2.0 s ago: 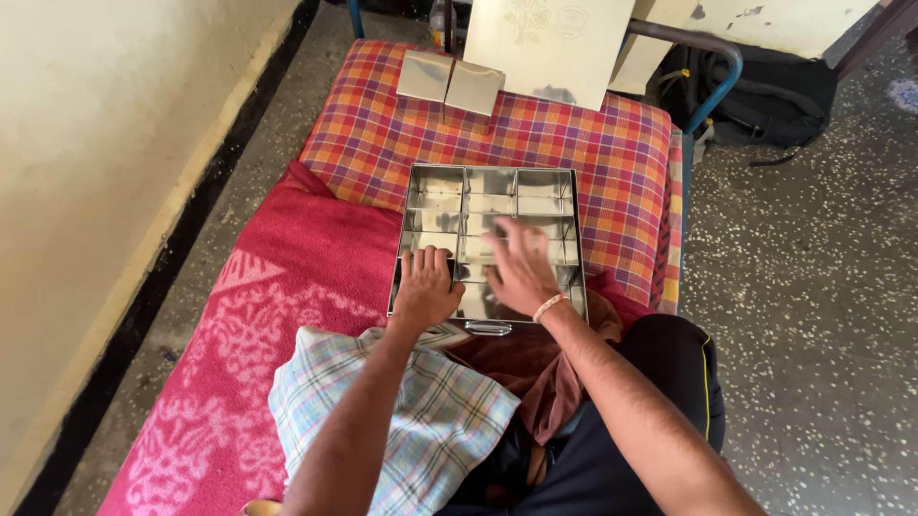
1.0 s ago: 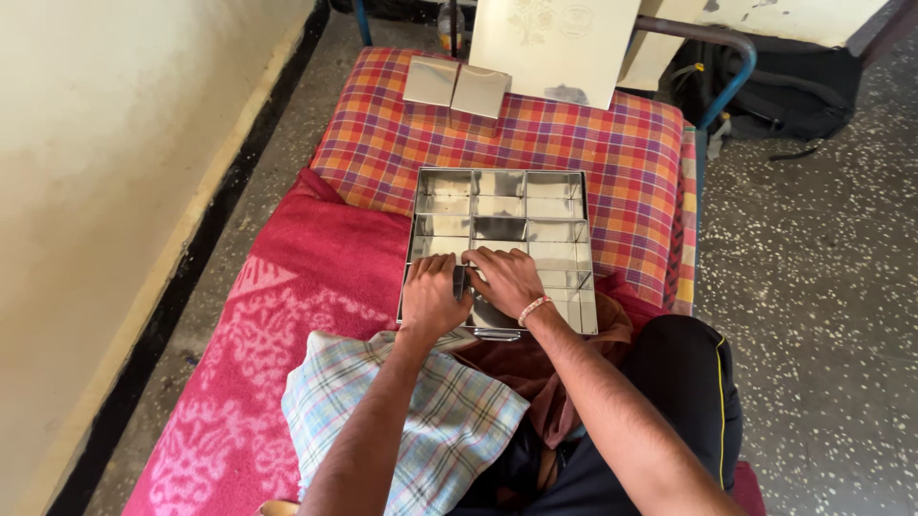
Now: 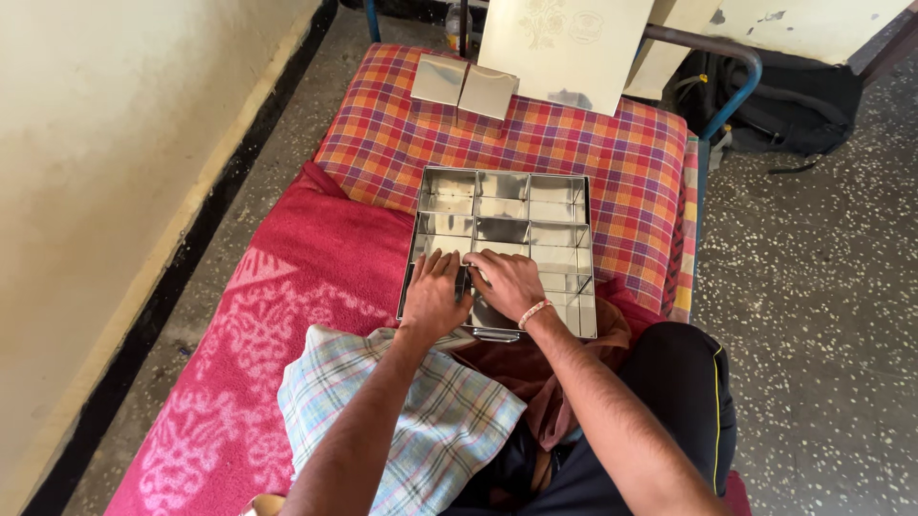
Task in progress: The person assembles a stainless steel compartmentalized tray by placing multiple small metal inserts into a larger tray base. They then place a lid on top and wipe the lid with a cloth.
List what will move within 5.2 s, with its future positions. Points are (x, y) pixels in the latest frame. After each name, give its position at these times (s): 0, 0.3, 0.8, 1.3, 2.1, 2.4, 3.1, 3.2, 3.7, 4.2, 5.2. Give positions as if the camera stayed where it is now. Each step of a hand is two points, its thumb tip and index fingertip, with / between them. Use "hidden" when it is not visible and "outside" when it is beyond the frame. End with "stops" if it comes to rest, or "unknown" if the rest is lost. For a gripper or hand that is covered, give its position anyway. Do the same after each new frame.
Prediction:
small square steel insert: (488, 93) (488, 93) (488, 93) (488, 93) (546, 82) (596, 205) (515, 285) (509, 287) (509, 292) (511, 285) (547, 299)
left hand: (465, 291)/(453, 249) (466, 292)/(453, 247) (468, 295)/(454, 263) (479, 278)/(460, 252) (494, 265)/(464, 252) (496, 276)/(453, 260) (531, 315)/(510, 236) (524, 318)/(507, 240) (516, 335)/(517, 244) (517, 331)/(514, 245) (550, 331)/(564, 245)
right hand: (474, 269)/(471, 259) (474, 264)/(470, 256) (470, 275)/(497, 230) (465, 217)/(490, 153) (531, 110)/(609, 32) (590, 253)/(622, 193) (515, 324)/(547, 270) (506, 329)/(519, 284) (517, 330)/(531, 279) (516, 328)/(540, 261) (578, 310)/(568, 259)

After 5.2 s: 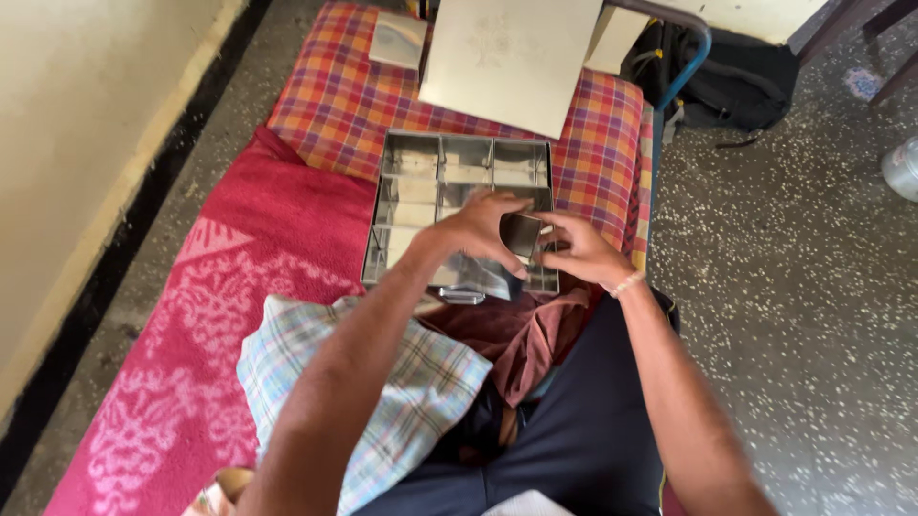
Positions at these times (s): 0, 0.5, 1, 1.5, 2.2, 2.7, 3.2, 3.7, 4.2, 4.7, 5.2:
small square steel insert: (511, 254) (520, 257) (519, 248) (518, 252) (521, 257) (523, 256) (523, 259) (524, 258) (522, 261) stops
left hand: (514, 284)/(525, 202) (534, 283)/(533, 192) (512, 279)/(502, 211) (506, 293)/(500, 214) (464, 229)/(448, 231) (463, 228)/(443, 238) (459, 227)/(447, 233) (460, 224)/(439, 217) (438, 205)/(432, 226) (442, 203)/(435, 226) (443, 215)/(438, 219)
right hand: (540, 264)/(530, 217) (545, 288)/(539, 202) (517, 284)/(550, 239) (507, 303)/(506, 208) (491, 294)/(508, 222) (491, 261)/(518, 212) (487, 252)/(514, 202) (477, 237)/(485, 239) (474, 230)/(479, 234) (451, 156)/(468, 121) (382, 77)/(397, 2)

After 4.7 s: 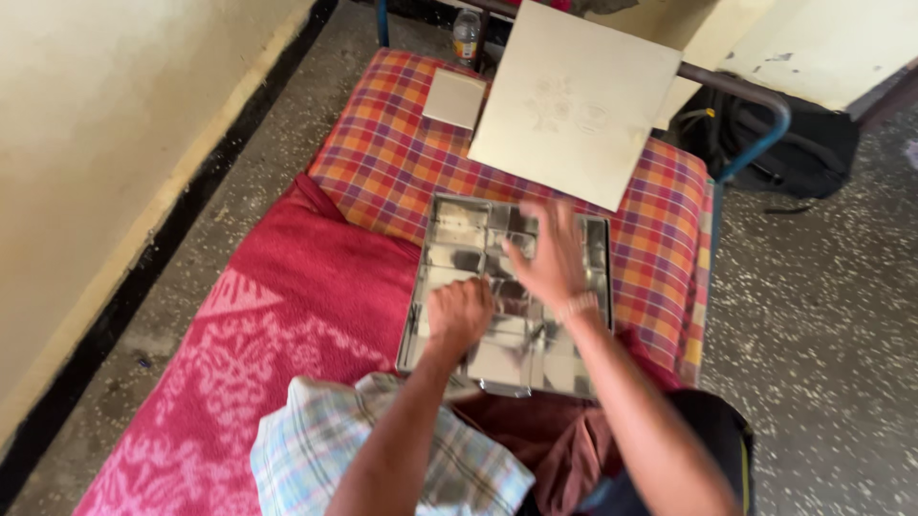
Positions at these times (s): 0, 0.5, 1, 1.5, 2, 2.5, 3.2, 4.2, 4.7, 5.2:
small square steel insert: (455, 100) (452, 111) (505, 264) (546, 328) (507, 346) (511, 353) (515, 357) (513, 354) (519, 358) (516, 361)
left hand: (484, 284)/(473, 308) (483, 297)/(476, 297) (478, 303)/(470, 300) (500, 294)/(503, 286) (477, 318)/(474, 293) (495, 345)/(486, 300) (492, 369)/(487, 307) (472, 298)/(506, 290) (447, 283)/(462, 283) (445, 304)/(462, 308)
right hand: (502, 244)/(526, 208) (432, 142)/(457, 69) (517, 278)/(503, 251) (554, 361)/(545, 329) (521, 397)/(545, 306) (524, 412)/(542, 313) (526, 415)/(545, 320) (542, 429)/(557, 316) (519, 413)/(530, 303) (517, 406)/(514, 305)

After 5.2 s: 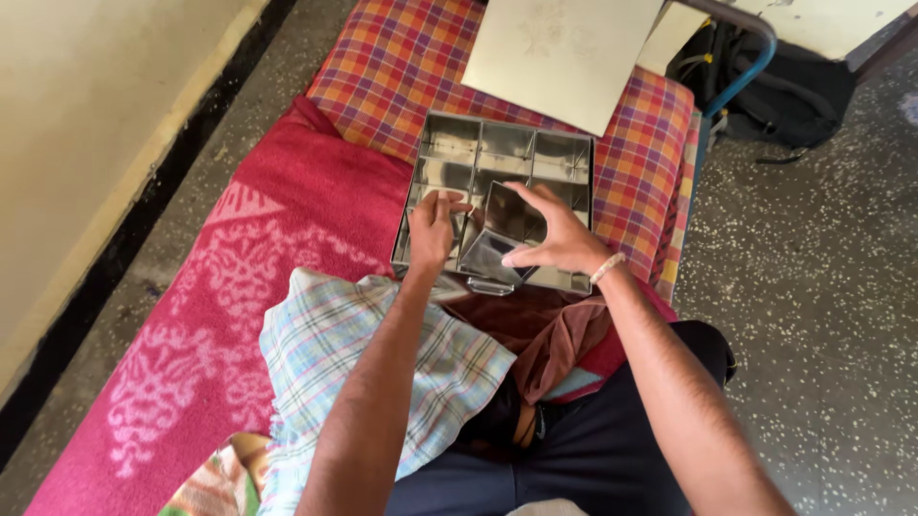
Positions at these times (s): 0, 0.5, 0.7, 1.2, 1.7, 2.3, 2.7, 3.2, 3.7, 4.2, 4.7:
small square steel insert: (503, 232) (493, 236) (494, 242) (493, 246) stops
left hand: (441, 192)/(456, 199) (473, 202)/(472, 203) (475, 210)/(474, 204) (470, 214)/(471, 203) (471, 218)/(462, 198) (470, 230)/(461, 216) (475, 229)/(461, 218) (474, 229)/(461, 214) (471, 231)/(460, 214) (483, 228)/(480, 184) (492, 203)/(480, 163)
right hand: (503, 266)/(502, 181) (497, 277)/(491, 192) (491, 287)/(492, 202) (478, 294)/(492, 213) (469, 281)/(495, 216) (509, 228)/(507, 228) (503, 219)/(511, 232) (507, 217)/(512, 224) (506, 221)/(507, 223) (493, 215)/(520, 179) (498, 199)/(518, 167)

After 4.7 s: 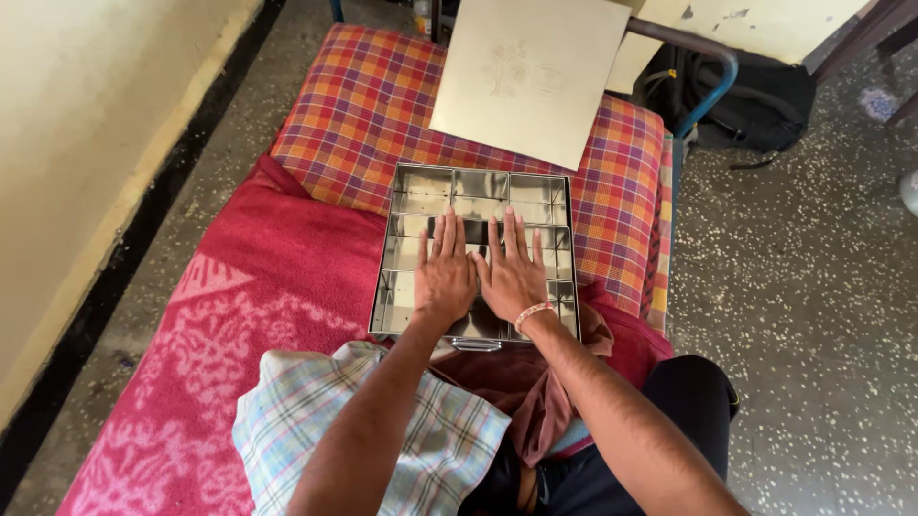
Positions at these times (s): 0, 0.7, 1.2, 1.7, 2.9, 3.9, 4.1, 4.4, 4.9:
square steel lid: (528, 77) (528, 77) (528, 77) (528, 77) (577, 40) (471, 259) stops
left hand: (469, 255)/(454, 215) (472, 258)/(451, 214) (458, 257)/(445, 209) (471, 230)/(439, 214) (461, 233)/(435, 218) (391, 247)/(373, 261) (395, 248)/(375, 252) stops
right hand: (475, 253)/(494, 216) (483, 263)/(501, 221) (482, 257)/(503, 209) (483, 247)/(500, 212) (649, 128)/(656, 119) (562, 261)/(558, 269) (562, 262)/(557, 271) (567, 271)/(564, 255) (563, 273)/(575, 249)

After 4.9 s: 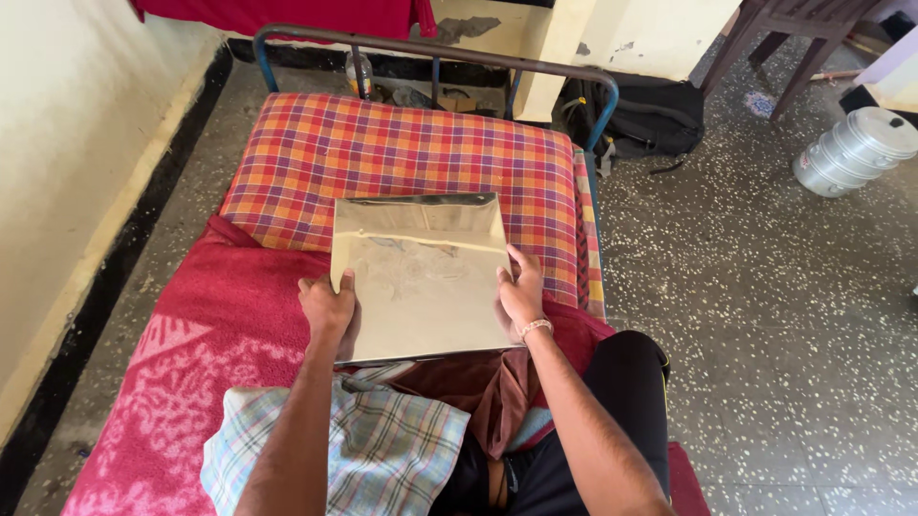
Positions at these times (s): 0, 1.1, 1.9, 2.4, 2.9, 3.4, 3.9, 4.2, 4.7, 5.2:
square steel tray base: (423, 360) (423, 360) (423, 360) (423, 360) (423, 360) (423, 360) (423, 360) (423, 360) (421, 350) (403, 278)
square steel lid: (423, 277) (423, 271) (422, 275) (422, 275) (422, 275) (422, 275) (422, 275) (422, 275) (424, 278) (438, 246)
left hand: (351, 274)/(335, 278) (355, 268)/(336, 280) (344, 282)/(333, 308) (341, 282)/(334, 311) (340, 282)/(333, 312) (343, 286)/(335, 313) (343, 283)/(333, 309) (339, 281)/(328, 305) (346, 268)/(335, 301) (391, 175)/(376, 189)
right hand: (501, 270)/(507, 247) (481, 241)/(501, 227) (444, 375)/(447, 371) (445, 362)/(444, 371) (445, 367)/(440, 372) (442, 366)/(435, 365) (474, 342)/(446, 335) (497, 335)/(479, 334) (485, 314)/(491, 335) (389, 381)/(413, 357)

